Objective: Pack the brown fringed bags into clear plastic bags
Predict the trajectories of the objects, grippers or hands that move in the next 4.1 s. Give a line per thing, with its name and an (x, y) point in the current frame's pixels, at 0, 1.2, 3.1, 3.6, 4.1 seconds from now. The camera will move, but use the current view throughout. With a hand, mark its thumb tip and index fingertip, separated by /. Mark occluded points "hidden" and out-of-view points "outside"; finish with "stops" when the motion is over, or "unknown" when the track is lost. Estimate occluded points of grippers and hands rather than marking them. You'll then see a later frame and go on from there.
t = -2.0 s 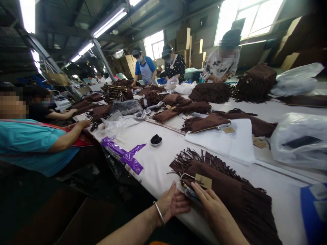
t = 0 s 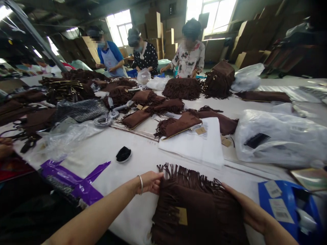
brown fringed bag: (198, 212) (196, 225) (191, 195) stops
left hand: (165, 173)/(166, 184) (182, 221)/(191, 217) (181, 152)/(181, 154) (186, 146)/(180, 147) (185, 142)/(184, 144)
right hand: (223, 186)/(212, 190) (261, 207)/(235, 196) unknown

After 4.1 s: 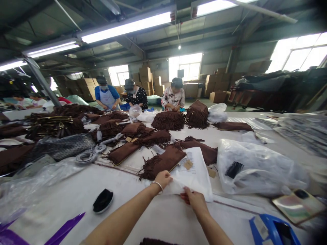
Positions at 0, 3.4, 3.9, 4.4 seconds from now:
brown fringed bag: (156, 242) outside outside outside
clear plastic bag: (189, 176) outside outside outside
left hand: (173, 178)/(171, 180) outside (108, 237)/(122, 205) outside

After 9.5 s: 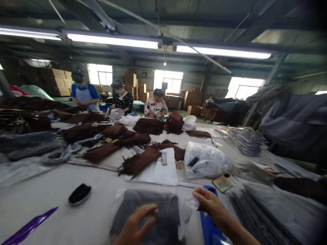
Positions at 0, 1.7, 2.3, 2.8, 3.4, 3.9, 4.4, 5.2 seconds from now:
brown fringed bag: (147, 216) (152, 220) (152, 220) (152, 222) (153, 224) (153, 224) (153, 224) outside
clear plastic bag: (152, 214) (152, 211) (150, 244) outside outside outside outside outside
left hand: (165, 220)/(164, 207) (163, 213)/(170, 225) outside outside outside outside outside outside/(128, 234)
right hand: (195, 194)/(195, 198) (183, 202)/(178, 192) outside unknown

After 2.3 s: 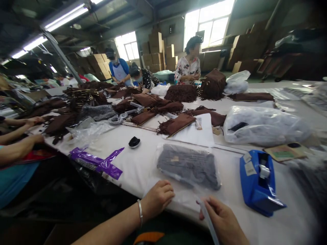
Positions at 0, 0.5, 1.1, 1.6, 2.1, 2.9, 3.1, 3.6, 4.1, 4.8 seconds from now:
brown fringed bag: (188, 166) (188, 167) (187, 167) (187, 167) (187, 167) (193, 185) (195, 185) (190, 183) stops
clear plastic bag: (186, 176) (184, 173) (184, 180) (187, 182) (186, 183) (190, 188) (195, 188) (190, 185) stops
left hand: (174, 201)/(178, 196) (175, 186)/(180, 184) (145, 197)/(160, 187) (146, 202)/(165, 192) (153, 196)/(159, 191) (168, 174)/(169, 166) (185, 181)/(182, 179) (183, 178)/(181, 179) stops

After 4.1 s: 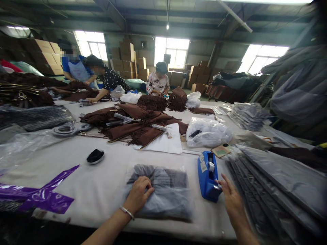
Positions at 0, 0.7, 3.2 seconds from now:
brown fringed bag: (160, 191) (160, 193) (156, 182)
clear plastic bag: (160, 193) (159, 195) (153, 184)
left hand: (153, 189)/(151, 191) (152, 189)/(150, 190) (126, 191)/(126, 191)
right hand: (224, 186)/(224, 180) (178, 193)/(173, 176) (137, 183)/(135, 172)

